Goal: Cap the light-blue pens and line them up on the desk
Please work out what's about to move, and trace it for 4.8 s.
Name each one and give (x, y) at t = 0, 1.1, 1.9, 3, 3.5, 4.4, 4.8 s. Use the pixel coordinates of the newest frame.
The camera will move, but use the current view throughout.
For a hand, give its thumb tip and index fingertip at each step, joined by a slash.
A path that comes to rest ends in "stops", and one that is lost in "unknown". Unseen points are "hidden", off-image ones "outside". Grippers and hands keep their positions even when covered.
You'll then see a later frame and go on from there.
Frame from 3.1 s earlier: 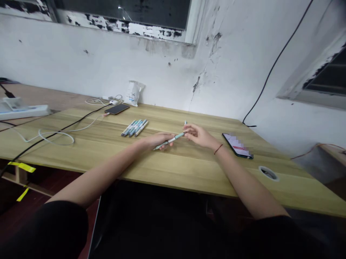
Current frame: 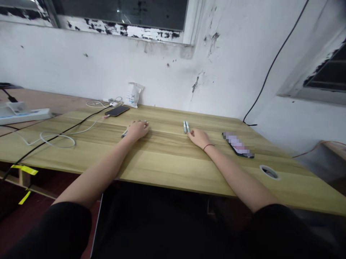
cream-white pen: hidden (163, 122) (174, 132) (172, 134) (171, 138) (169, 142) (168, 142)
left hand: (148, 127)/(148, 126) (163, 120)/(164, 122) (168, 131)/(168, 128) (173, 137)/(174, 135) (175, 137)/(179, 135) (174, 137)/(179, 138) (178, 140)/(180, 137)
right hand: (188, 133)/(190, 136) (174, 137)/(172, 136) (185, 137)/(183, 139) (183, 132)/(183, 139) (182, 136)/(181, 133) (181, 136)/(181, 137) (181, 136)/(180, 138)

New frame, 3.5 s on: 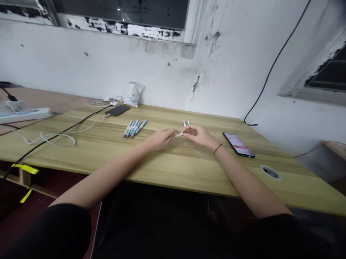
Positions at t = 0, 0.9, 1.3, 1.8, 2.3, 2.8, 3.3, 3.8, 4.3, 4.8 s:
cream-white pen: (171, 137) (170, 141) (169, 141) (167, 142) (167, 142) (165, 143) stops
right hand: (182, 135)/(182, 133) (182, 136)/(182, 137) (182, 136)/(180, 137) (182, 136)/(181, 135) (182, 134)/(183, 135) (181, 137)/(178, 137) (181, 137)/(179, 137) (183, 139)/(183, 142) stops

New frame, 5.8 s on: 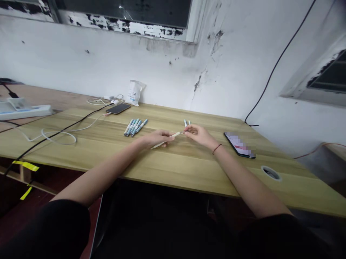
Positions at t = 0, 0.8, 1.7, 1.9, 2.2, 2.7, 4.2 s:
right hand: (184, 133)/(184, 132) (183, 136)/(182, 134) (182, 133)/(182, 137) (182, 134)/(182, 135) (182, 135)/(181, 135) (183, 132)/(185, 140) (183, 135)/(182, 137)

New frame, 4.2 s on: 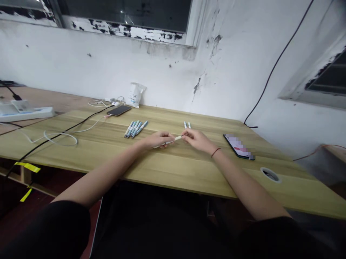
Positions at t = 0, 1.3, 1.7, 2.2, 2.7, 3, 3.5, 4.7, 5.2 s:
cream-white pen: (168, 142) (205, 124) (195, 128) (192, 128) (189, 128) (188, 127) stops
light-blue pen: (142, 128) hidden hidden hidden hidden hidden hidden (168, 127) (173, 131)
left hand: (176, 140)/(174, 143) (157, 124)/(158, 118) (150, 126)/(149, 124) (150, 127)/(147, 125) (151, 128)/(148, 125) (150, 128)/(148, 125) (147, 128)/(148, 124) (172, 129)/(171, 126) (167, 131)/(169, 130)
right hand: (183, 137)/(182, 139) (209, 127)/(207, 132) (197, 134)/(198, 138) (192, 133)/(194, 136) (190, 133)/(190, 134) (188, 134)/(188, 133) (187, 135)/(186, 133) (176, 138)/(175, 140) (183, 135)/(184, 136)

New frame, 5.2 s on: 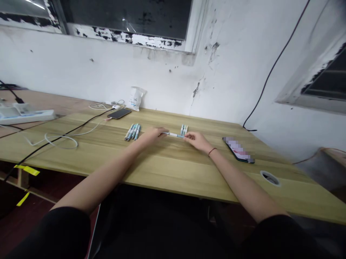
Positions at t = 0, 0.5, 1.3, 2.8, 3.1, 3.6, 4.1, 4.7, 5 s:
light-blue pen: (173, 135) (175, 133) (173, 133) (169, 142) stops
left hand: (167, 134)/(169, 133) (168, 133)/(172, 131) (168, 132)/(169, 132) (174, 139)/(178, 139) (177, 141)/(179, 138) (174, 143)/(180, 138) (175, 142)/(178, 138) (174, 141)/(175, 138) (176, 140)/(175, 137)

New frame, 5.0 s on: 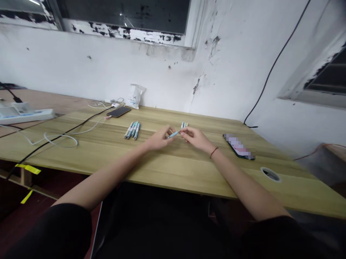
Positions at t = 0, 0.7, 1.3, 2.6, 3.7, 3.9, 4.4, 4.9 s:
left hand: (176, 138)/(175, 134) (172, 135)/(171, 135) (171, 134)/(173, 132) (174, 135)/(173, 137) (175, 137)/(173, 142) stops
right hand: (181, 134)/(179, 134) (179, 140)/(178, 141) (178, 141)/(177, 142) (183, 132)/(183, 132) (181, 135)/(181, 133) (181, 136)/(181, 134) stops

